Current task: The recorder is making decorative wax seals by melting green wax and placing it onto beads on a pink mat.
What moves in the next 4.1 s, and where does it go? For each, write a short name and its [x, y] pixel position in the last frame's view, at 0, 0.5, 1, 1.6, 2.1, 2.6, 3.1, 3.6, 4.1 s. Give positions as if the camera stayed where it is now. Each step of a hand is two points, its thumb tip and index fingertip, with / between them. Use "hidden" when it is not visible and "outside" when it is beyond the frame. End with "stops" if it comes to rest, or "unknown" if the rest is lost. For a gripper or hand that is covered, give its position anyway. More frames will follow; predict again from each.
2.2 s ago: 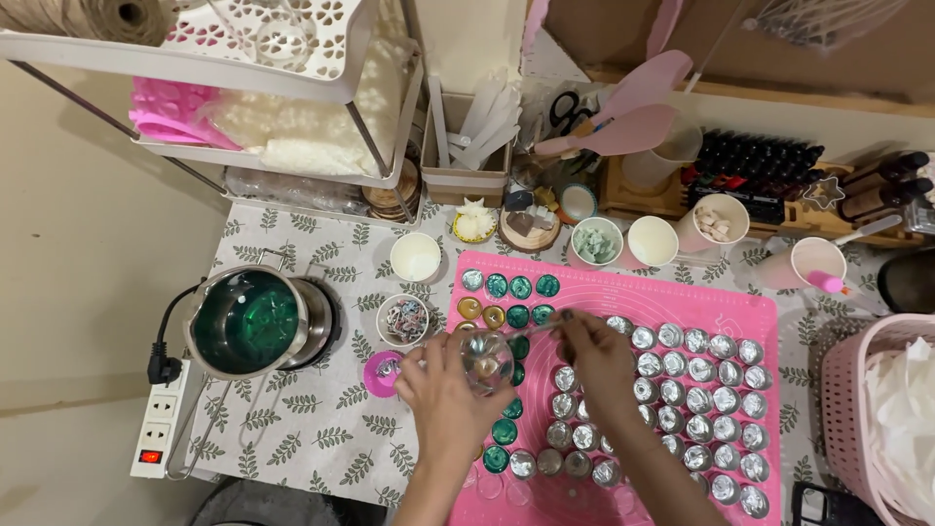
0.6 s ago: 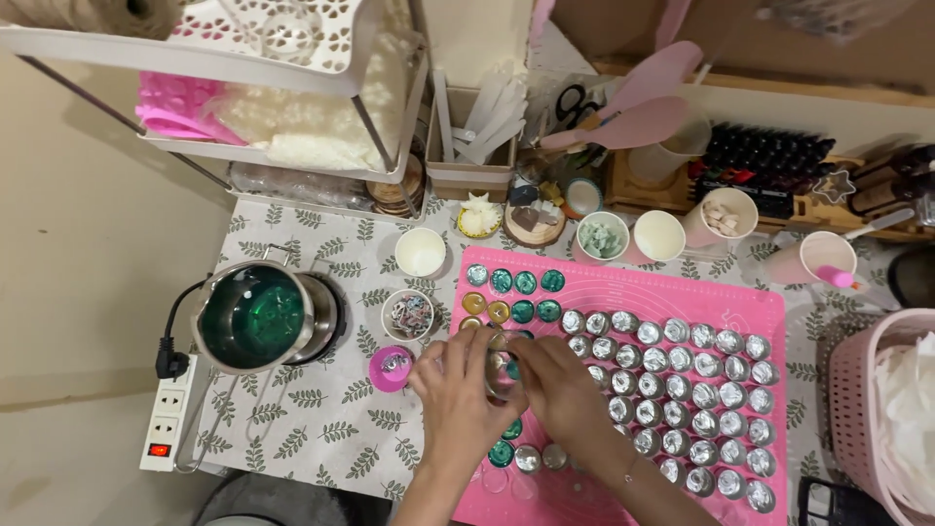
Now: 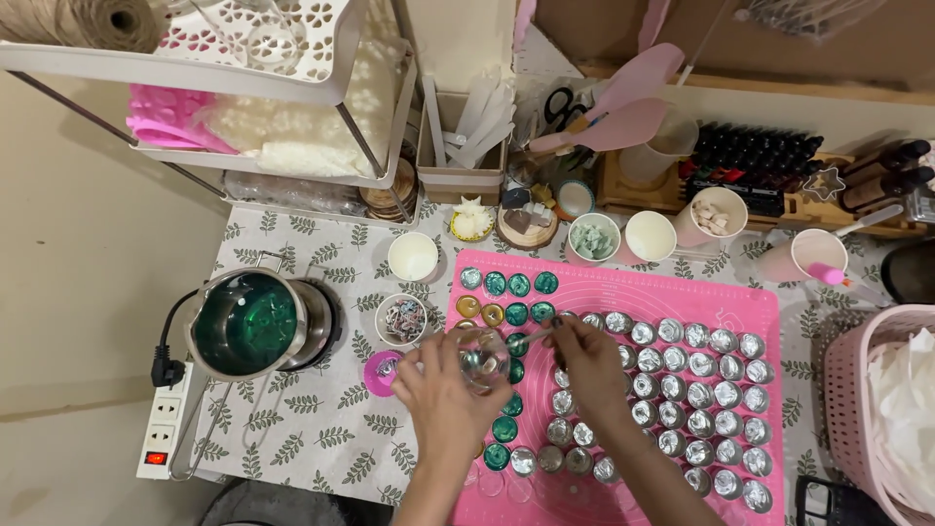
small clear glass cup: [481, 359] [456, 361] [453, 347] [483, 358] [467, 352] [457, 359] [461, 350] [483, 360] [471, 352]
small metal spoon: [523, 340] [513, 265] [521, 279] [493, 341] [509, 315] [506, 265] [525, 291] [489, 341] [504, 331]
left hand: [492, 380]/[458, 330] [483, 387]/[429, 333] [473, 375]/[428, 319] [493, 385]/[471, 328] [479, 371]/[441, 329] [481, 383]/[428, 330] [473, 376]/[431, 324] [495, 381]/[462, 324] [482, 377]/[446, 326]
right hand: [557, 326]/[541, 327] [545, 261]/[537, 254] [562, 272]/[551, 265] [511, 333]/[506, 321] [551, 299]/[536, 301] [534, 262]/[529, 255] [571, 278]/[557, 276] [496, 345]/[491, 327] [542, 315]/[527, 317]

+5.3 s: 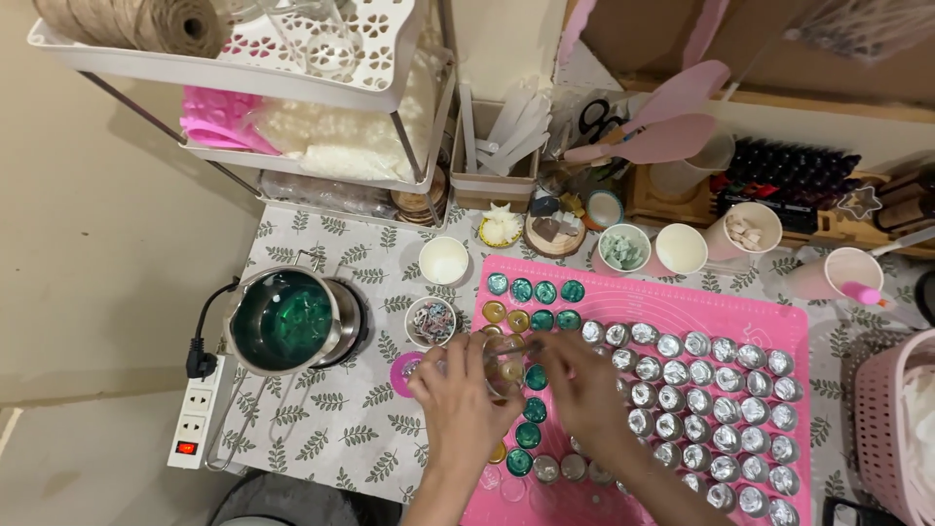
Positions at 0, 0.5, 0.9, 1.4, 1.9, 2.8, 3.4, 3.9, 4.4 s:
small clear glass cup: [498, 368] [503, 371] [473, 376] [475, 378] [489, 370] [490, 366] [483, 368] [498, 373] [421, 446]
small metal spoon: [516, 349] [518, 364] [550, 312] [537, 281] [504, 355] [530, 333] [536, 290] [526, 359] [439, 450]
left hand: [515, 398]/[480, 331] [515, 399]/[484, 342] [497, 407]/[446, 346] [499, 406]/[447, 347] [508, 395]/[466, 340] [512, 395]/[468, 338] [508, 394]/[457, 337] [513, 396]/[474, 338] [449, 467]/[394, 425]
right hand: [547, 350]/[535, 335] [539, 350]/[531, 356] [585, 302]/[568, 307] [550, 283]/[543, 271] [534, 351]/[523, 333] [578, 322]/[561, 326] [547, 296]/[540, 282] [574, 352]/[559, 340] [471, 453]/[458, 437]

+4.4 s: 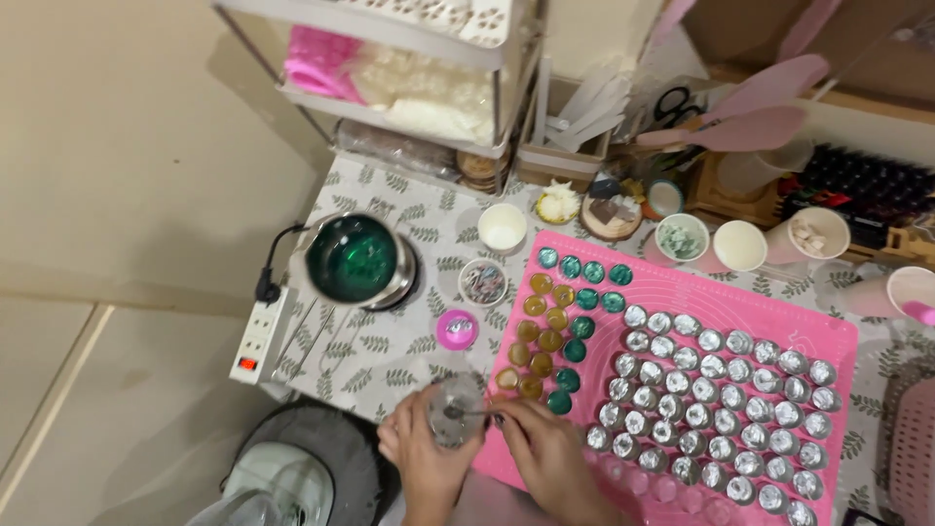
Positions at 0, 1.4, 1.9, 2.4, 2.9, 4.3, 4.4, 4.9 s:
small clear glass cup: [456, 411] [436, 389] stops
small metal spoon: [478, 413] [482, 387] [451, 336] [347, 252] [359, 248] [426, 278] [463, 289] [493, 351]
left hand: [481, 433]/[436, 385] [334, 428]/[322, 400] [273, 402]/[249, 381] [305, 364]/[301, 347] [316, 361]/[318, 348] [312, 362]/[329, 356] [310, 357]/[332, 356] [310, 358]/[337, 362]
right hand: [508, 420]/[497, 404] [534, 377]/[522, 381] [494, 368]/[486, 345] [374, 259]/[353, 235] [369, 254]/[367, 240] [469, 294]/[468, 282] [506, 314]/[505, 299] [523, 380]/[523, 364]

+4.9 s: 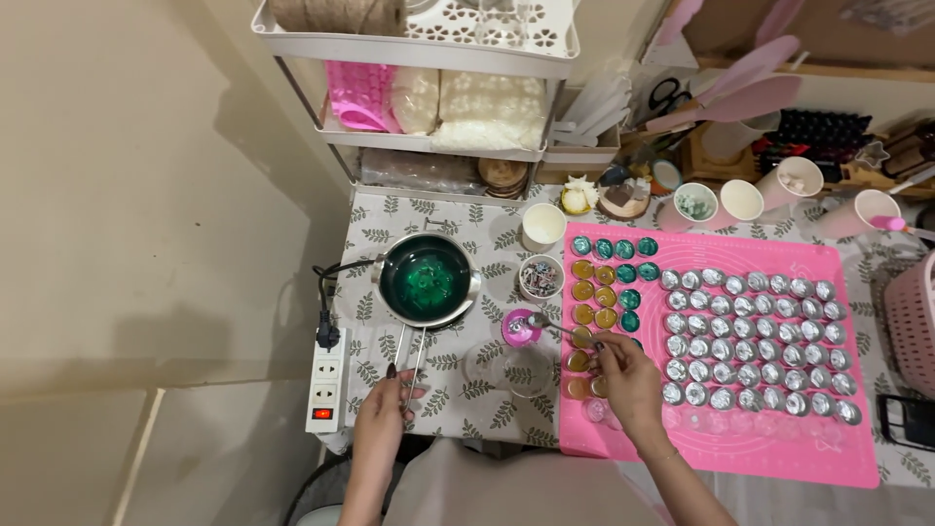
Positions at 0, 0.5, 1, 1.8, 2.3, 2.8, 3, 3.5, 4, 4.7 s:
small metal spoon: [565, 332] [543, 349] [546, 350] [556, 341] [565, 341] [571, 334] [586, 339] [603, 357] [661, 358] [798, 354]
left hand: [394, 379]/[416, 379] [390, 387]/[407, 387] [392, 389]/[406, 389] [417, 391]/[374, 358] [460, 388]/[428, 351] [427, 394]/[392, 364] [444, 392]/[414, 361] [631, 392]/[629, 370] [680, 392]/[676, 382] [813, 400]/[812, 391]
right hand: [602, 349]/[596, 336] [575, 374]/[567, 355] [576, 383]/[564, 359] [587, 360]/[579, 347] [597, 368]/[590, 348] [610, 353]/[602, 342] [630, 361]/[619, 351] [662, 402]/[656, 390] outside outside

